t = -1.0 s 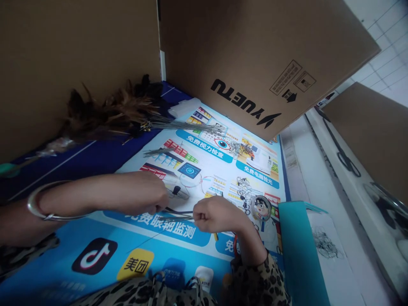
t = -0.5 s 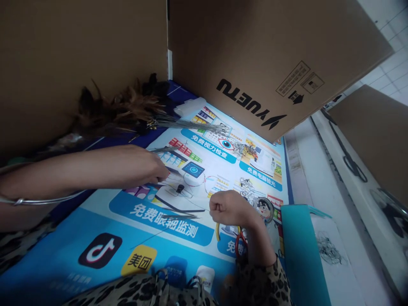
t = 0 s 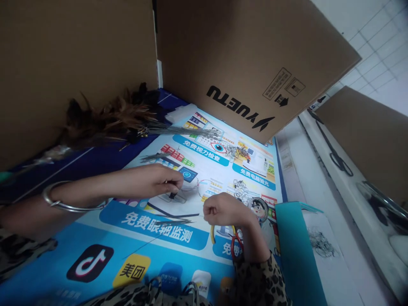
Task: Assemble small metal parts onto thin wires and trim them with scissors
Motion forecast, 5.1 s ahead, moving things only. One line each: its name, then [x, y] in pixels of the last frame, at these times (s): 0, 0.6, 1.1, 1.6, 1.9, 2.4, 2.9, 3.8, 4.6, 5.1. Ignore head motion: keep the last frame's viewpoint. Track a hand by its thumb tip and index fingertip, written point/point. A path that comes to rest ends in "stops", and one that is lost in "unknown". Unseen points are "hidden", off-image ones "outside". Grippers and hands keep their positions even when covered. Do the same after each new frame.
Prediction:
thin looped metal wire: [194, 184] [208, 187] [209, 183] [208, 184] [209, 182] [210, 180] [209, 180] [198, 181] [197, 186] [197, 189]
small bundle of thin gray wires: [172, 223] [172, 223] [172, 223] [172, 223] [172, 223] [172, 223] [172, 223] [172, 223] [169, 234] [169, 234]
left hand: [180, 191]/[176, 196] [195, 192]/[196, 197] [199, 185]/[197, 191] [197, 182]/[199, 188] [202, 177]/[202, 182] [215, 177]/[209, 177] [215, 176]/[209, 178] [189, 180]/[188, 184] unknown
right hand: [208, 218]/[210, 220] [220, 194]/[218, 199] [217, 193]/[215, 195] [215, 191]/[211, 192] [216, 185]/[211, 185] [215, 177]/[215, 177] [213, 177]/[214, 178] [198, 192]/[199, 192] [184, 228]/[188, 232] [199, 207]/[201, 211]

